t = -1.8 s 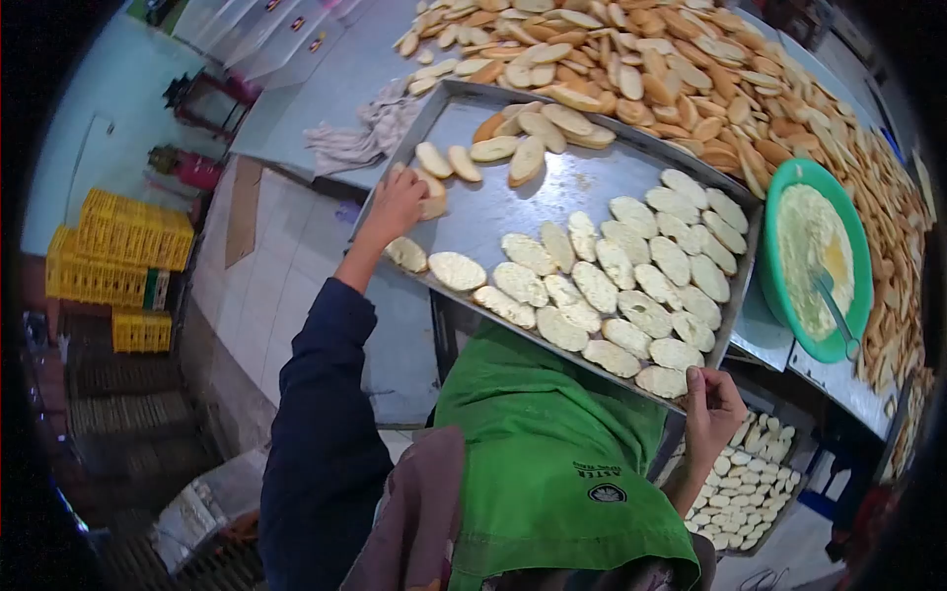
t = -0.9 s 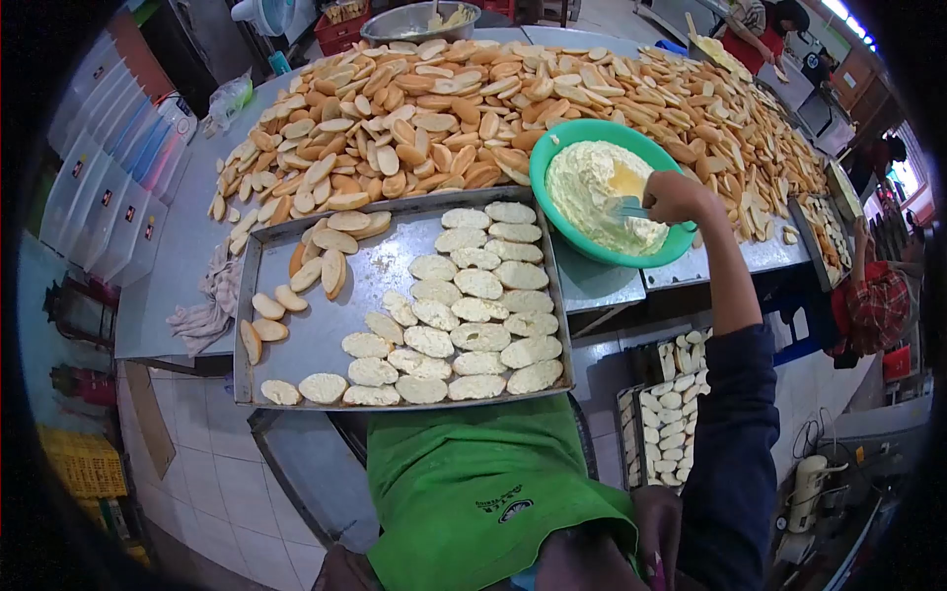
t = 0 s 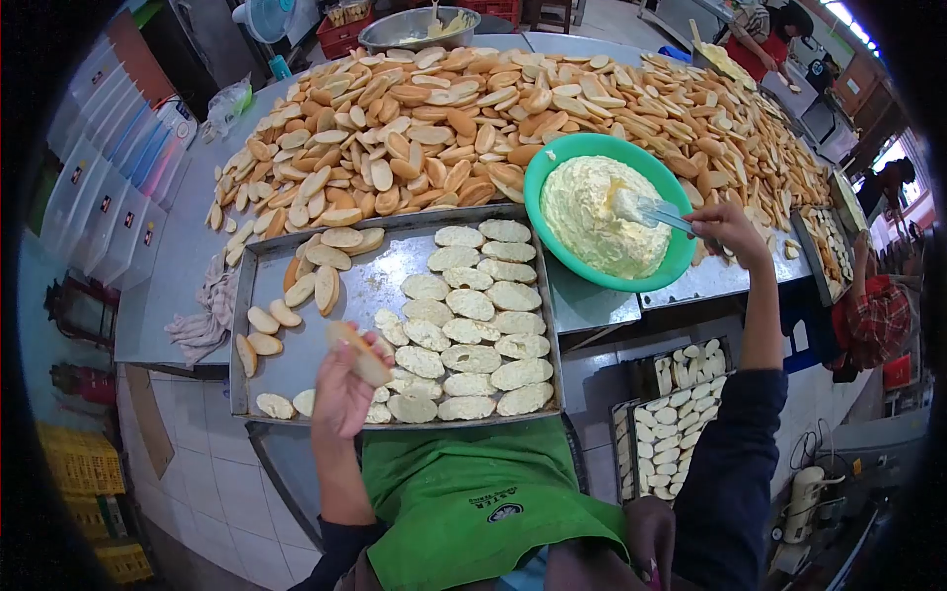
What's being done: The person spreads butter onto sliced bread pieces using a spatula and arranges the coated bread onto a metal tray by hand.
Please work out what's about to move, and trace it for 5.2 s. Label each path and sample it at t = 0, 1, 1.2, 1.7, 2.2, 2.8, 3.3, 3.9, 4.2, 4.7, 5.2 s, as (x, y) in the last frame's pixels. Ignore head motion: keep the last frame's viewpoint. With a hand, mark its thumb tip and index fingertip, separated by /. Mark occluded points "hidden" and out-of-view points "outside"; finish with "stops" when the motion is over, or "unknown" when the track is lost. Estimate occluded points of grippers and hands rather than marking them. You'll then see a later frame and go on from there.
light blue spatula: (661, 216) (447, 368) (433, 393) (436, 350) (457, 387) (442, 377) (621, 248) (627, 277) stops
oval bread slice: (360, 353) (348, 377) (332, 371) (390, 389) (368, 371) (382, 362) (327, 371) (274, 366) (272, 363) (300, 377) (316, 383)
left hand: (331, 348)/(347, 326) (337, 386)/(346, 339) (330, 387)/(328, 335) (378, 396)/(389, 342) (351, 380)/(369, 332) (377, 368)/(382, 344) (307, 371)/(330, 351) (256, 370)/(267, 351) (262, 355)/(273, 346) (296, 367)/(307, 361) (314, 370)/(325, 366)
right hand: (692, 231)/(683, 226) (490, 382)/(475, 368) (483, 395)/(467, 379) (478, 362)/(465, 348) (491, 384)/(488, 382) (480, 378)/(479, 373) (643, 273)/(657, 274) (627, 369)/(587, 459) (576, 443)/(560, 498) (574, 466)/(560, 529) (584, 456)/(561, 528)

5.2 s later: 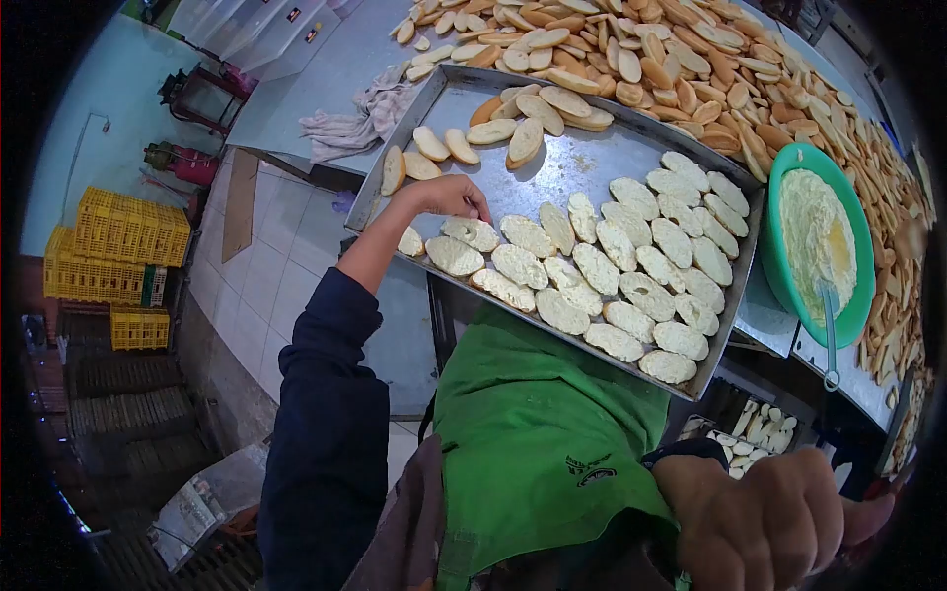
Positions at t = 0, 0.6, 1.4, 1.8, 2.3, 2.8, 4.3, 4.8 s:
light blue spatula: (829, 325) (829, 325) (858, 280) (853, 307) (685, 290) (663, 272) (665, 276) (659, 250)
oval bread slice: (462, 146) (463, 150) (436, 174) (512, 202) (629, 227) (601, 212) (601, 239) (587, 237)
left hand: (471, 219)/(485, 221) (460, 138)/(450, 113) (412, 157)/(435, 147) (479, 195)/(504, 179) (603, 221)/(610, 183) (574, 211)/(581, 171) (578, 244)/(582, 197) (564, 238)/(570, 191)

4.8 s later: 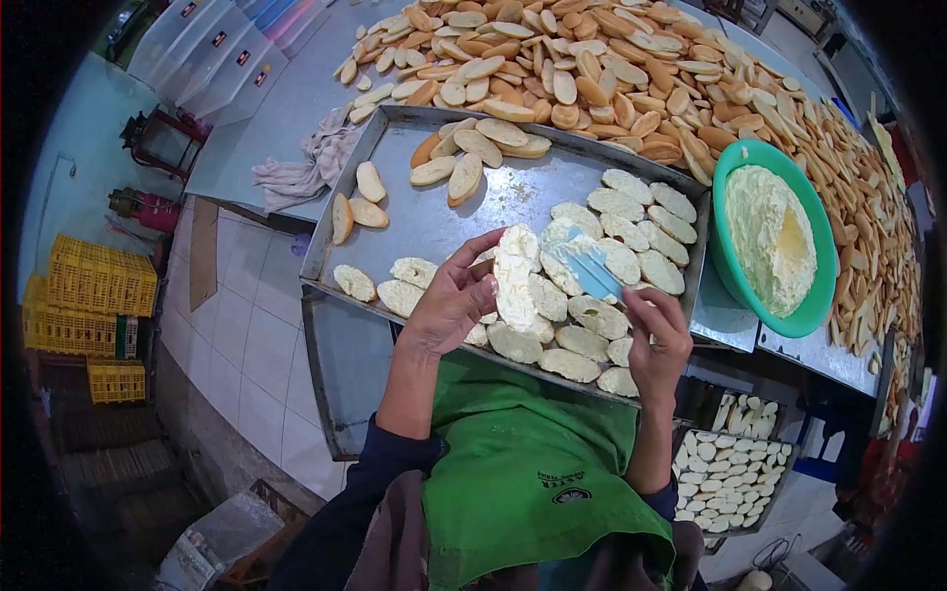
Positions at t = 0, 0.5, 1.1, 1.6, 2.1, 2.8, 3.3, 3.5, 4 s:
light blue spatula: (596, 276) (585, 271) (579, 335) (628, 319) (631, 313) (817, 268) (818, 277) (730, 295) (629, 293)
oval bread slice: (516, 278) (524, 289) (434, 228) (422, 239) (422, 249) stops
oval bread slice: (465, 176) (465, 176) (465, 176) (465, 176) (465, 176) (441, 170) (516, 245) (556, 254) (548, 244)
left hand: (495, 280)/(502, 230) (498, 281)/(509, 247) (421, 227)/(426, 203) (425, 228)/(443, 223) (431, 211)/(436, 205) (457, 166)/(455, 158) (499, 245)/(520, 219) (541, 258)/(555, 221) (534, 255)/(540, 206)
right hand: (634, 314)/(628, 292) (621, 314)/(617, 292) (627, 364)/(614, 351) (665, 355)/(654, 346) (667, 350)/(656, 340) (828, 297)/(832, 301) (836, 302)/(827, 307) (757, 327)/(745, 320) (661, 323)/(665, 308)

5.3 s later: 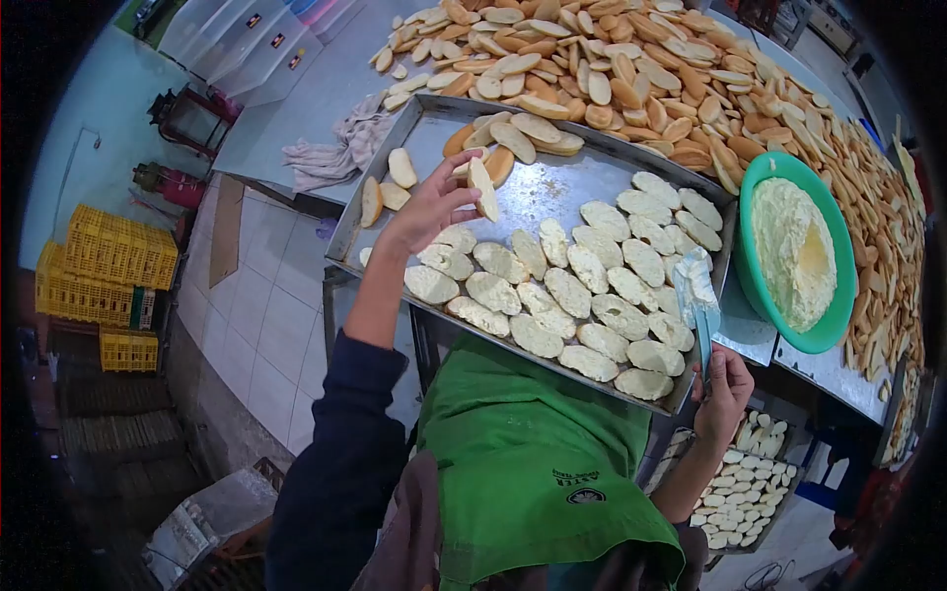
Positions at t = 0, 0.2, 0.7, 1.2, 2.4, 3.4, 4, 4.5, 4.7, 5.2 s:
light blue spatula: (703, 318) (691, 320) (687, 323) (592, 287) (670, 299) (834, 282) (816, 290) (608, 283) (647, 275) (626, 285)
oval bread slice: (482, 189) (484, 206) (483, 207) (536, 219) (490, 223) stops
golden-crusted bread slice: (499, 165) (499, 165) (499, 165) (499, 165) (499, 165) (496, 163) (498, 160) (556, 238) (550, 225) (590, 283)
left hand: (478, 193)/(480, 156) (479, 212)/(487, 180) (472, 216)/(481, 185) (513, 235)/(541, 191) (474, 232)/(478, 203) (485, 179)/(489, 151) (493, 191)/(488, 157) (521, 233)/(547, 196) (521, 231)/(535, 184) (564, 273)/(584, 226)
right hand: (718, 354)/(707, 346) (711, 351)/(701, 344) (702, 347)/(692, 342) (620, 302)/(611, 303) (691, 324)/(681, 319) (846, 309)/(847, 308) (830, 315)/(824, 314) (645, 312)/(648, 296) (668, 312)/(674, 292) (655, 313)/(661, 296)

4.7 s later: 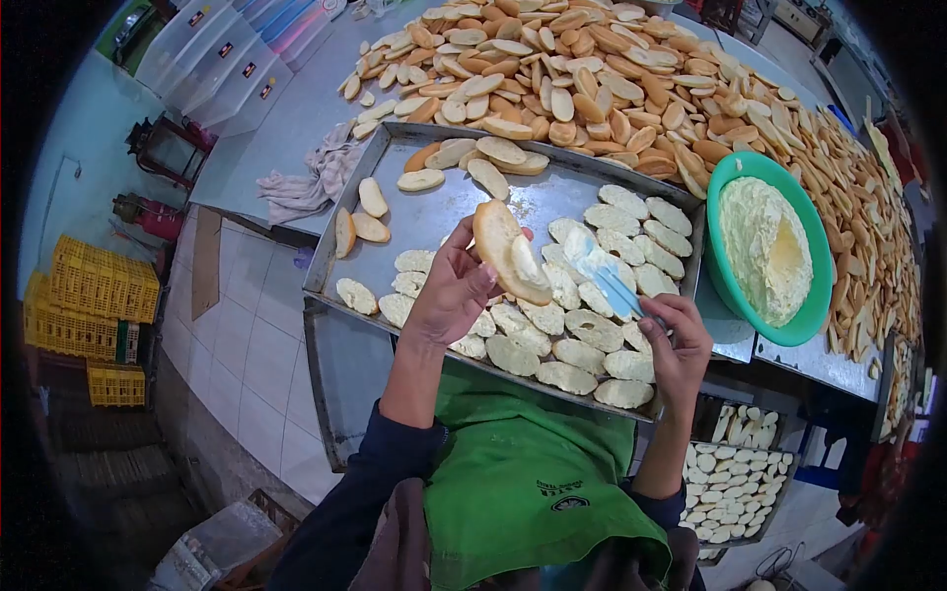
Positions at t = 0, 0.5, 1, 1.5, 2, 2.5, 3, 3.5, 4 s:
light blue spatula: (614, 290) (595, 301) (611, 337) (603, 327) (678, 330) (697, 331) (702, 333) (696, 331) (654, 313)
golden-crusted bread slice: (511, 253) (555, 306) (532, 297) (531, 307) (538, 185) (554, 176) (567, 175) stops
pale oval bread slice: (488, 177) (488, 177) (488, 177) (488, 177) (488, 177) (488, 177) (488, 177) (500, 146) (479, 165)
left hand: (483, 260)/(497, 211) (528, 298)/(548, 248) (505, 286)/(535, 247) (519, 282)/(527, 269) (534, 168)/(542, 167) (549, 163)/(544, 159) (538, 182)/(538, 160) (501, 170)/(508, 158) (487, 183)/(488, 168)
right hand: (637, 323)/(642, 304) (626, 325)/(629, 309) (643, 347)/(632, 342) (643, 344)/(639, 336) (697, 355)/(691, 348) (712, 362)/(707, 355) (715, 365)/(710, 358) (710, 364)/(705, 356) (667, 339)/(666, 332)

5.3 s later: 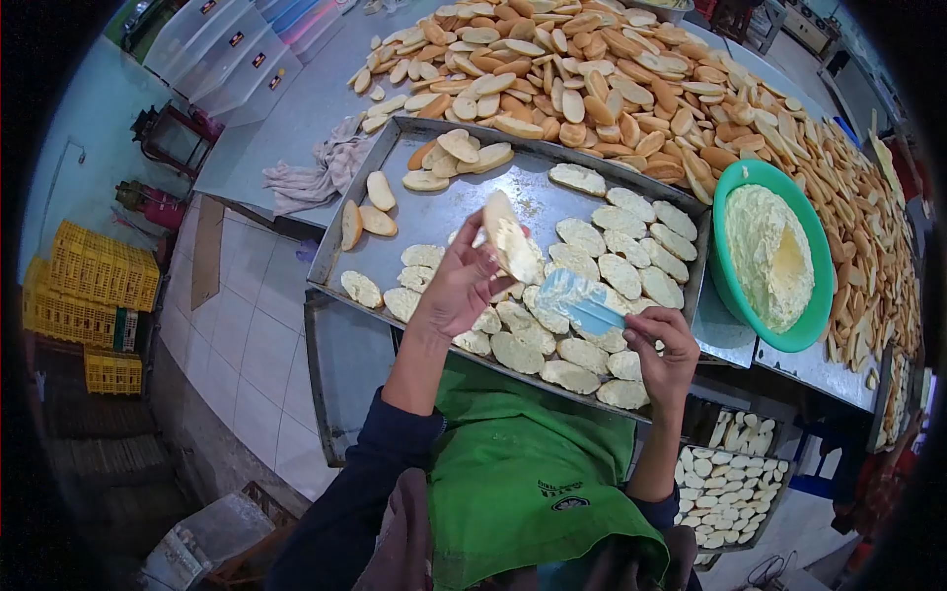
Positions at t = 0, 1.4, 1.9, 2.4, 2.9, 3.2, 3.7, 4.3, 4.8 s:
light blue spatula: (592, 310) (596, 312) (601, 288) (571, 291) (621, 285) (676, 301) (696, 313) (694, 312) (798, 291)
pale oval bread slice: (511, 236) (544, 298) (524, 262) (532, 278) (551, 337) (515, 262) (497, 223) (495, 233) (495, 233)
left hand: (495, 256)/(498, 209) (524, 301)/(538, 258) (509, 284)/(510, 229) (512, 280)/(510, 239) (531, 326)/(551, 297) (505, 249)/(517, 236) (494, 212)/(508, 212) (495, 198)/(508, 197) (453, 158)/(455, 138)
right hand: (623, 335)/(627, 317) (634, 329)/(628, 323) (636, 318)/(634, 298) (614, 324)/(614, 306) (643, 327)/(646, 309) (684, 341)/(691, 324) (700, 354)/(707, 338) (699, 354)/(705, 338) (806, 337)/(809, 330)

